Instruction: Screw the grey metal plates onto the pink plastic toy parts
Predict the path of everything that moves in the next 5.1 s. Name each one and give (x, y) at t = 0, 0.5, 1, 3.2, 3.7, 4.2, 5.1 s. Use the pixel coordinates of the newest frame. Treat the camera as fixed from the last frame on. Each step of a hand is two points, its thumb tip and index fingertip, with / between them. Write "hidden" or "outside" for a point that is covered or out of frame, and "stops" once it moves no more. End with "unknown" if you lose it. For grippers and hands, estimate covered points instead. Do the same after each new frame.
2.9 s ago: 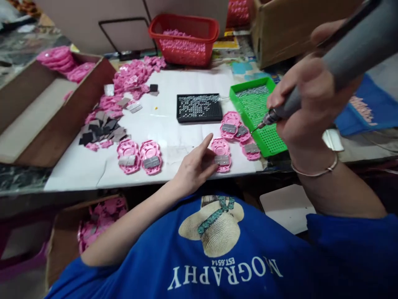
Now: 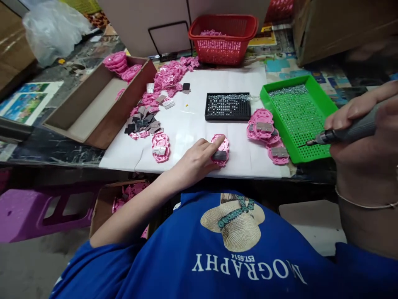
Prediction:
grey electric screwdriver: hidden hidden hidden hidden hidden (325, 109) (299, 100)
pink toy part with grey plate: (220, 150) (227, 150) (228, 150) (236, 150) stops
left hand: (218, 163)/(227, 135) (224, 160)/(233, 156) (226, 162)/(230, 157) (237, 162)/(242, 160) (235, 162)/(239, 160) (236, 162)/(240, 160) (237, 163)/(238, 163)

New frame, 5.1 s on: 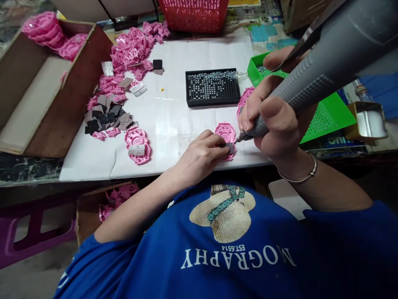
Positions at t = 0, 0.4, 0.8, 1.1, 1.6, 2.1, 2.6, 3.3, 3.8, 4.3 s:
grey electric screwdriver: (323, 65) (318, 65) (326, 60) hidden outside outside outside outside outside outside
pink toy part with grey plate: (226, 141) (225, 141) (226, 142) (226, 142) (234, 139) stops
left hand: (230, 154)/(230, 154) (229, 154)/(231, 154) (229, 155)/(231, 154) (228, 154)/(231, 151) (235, 152)/(239, 150) (235, 152)/(239, 150) (232, 154)/(237, 148) (231, 153)/(236, 149) stops
right hand: (259, 107)/(271, 68) (249, 108)/(262, 71) (242, 114)/(252, 95) (363, 43)/outside (391, 32)/outside (372, 44)/outside outside (378, 42)/outside (387, 36)/outside unknown

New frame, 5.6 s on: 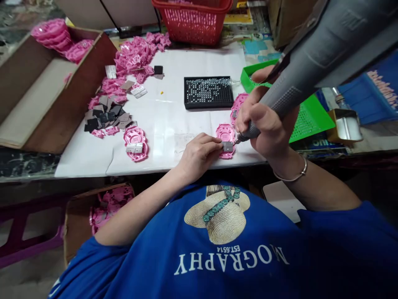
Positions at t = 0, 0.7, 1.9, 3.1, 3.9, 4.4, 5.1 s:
grey electric screwdriver: (314, 60) outside (341, 72) (272, 81) (282, 70) (342, 37) outside
left hand: (222, 151)/(224, 150) (223, 152)/(227, 149) (218, 153)/(223, 129) (218, 152)/(223, 133) (220, 152)/(224, 133) (219, 153)/(223, 130) (223, 151)/(227, 125)
right hand: (251, 112)/(260, 80) (345, 57)/(374, 38) (326, 69)/(333, 32) (214, 129)/(222, 110) (221, 125)/(229, 92) unknown

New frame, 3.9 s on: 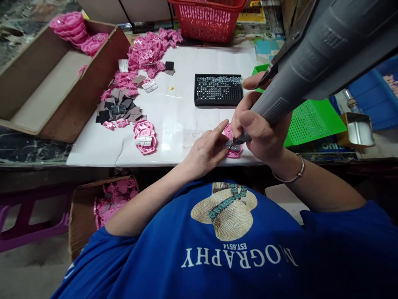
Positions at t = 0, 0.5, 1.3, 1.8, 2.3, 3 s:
grey electric screwdriver: (308, 65) (372, 33) outside outside outside (294, 59)
left hand: (228, 149)/(233, 130) (227, 150)/(232, 127) (231, 149)/(237, 123) (230, 150)/(236, 123) (231, 150)/(232, 114) (231, 151)/(231, 111)

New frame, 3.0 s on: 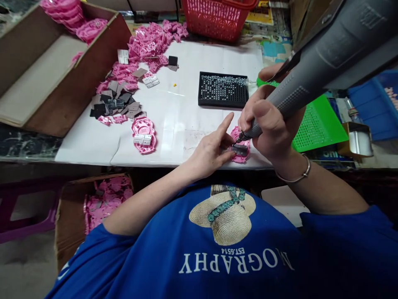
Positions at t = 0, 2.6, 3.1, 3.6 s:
grey electric screwdriver: (320, 65) hidden hidden outside
pink toy part with grey plate: (239, 145) (262, 107) stops
pink toy part with grey plate: (144, 135) (186, 135) (234, 140) (234, 141)
left hand: (233, 154)/(236, 113) (186, 152)/(175, 116) (229, 150)/(237, 135) (228, 148)/(237, 143)

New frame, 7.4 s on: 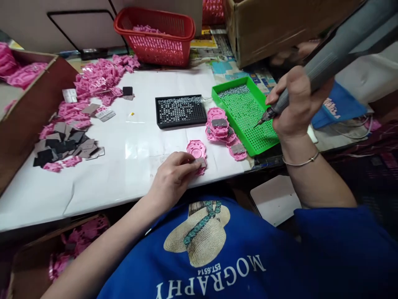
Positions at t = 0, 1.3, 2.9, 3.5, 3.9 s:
grey electric screwdriver: (333, 56) (327, 54) (266, 116) (240, 106) (235, 105)
right hand: (294, 71)/(300, 55) (275, 84)/(285, 76) (262, 109)/(266, 77) (206, 128)/(209, 102) (199, 132)/(202, 105)

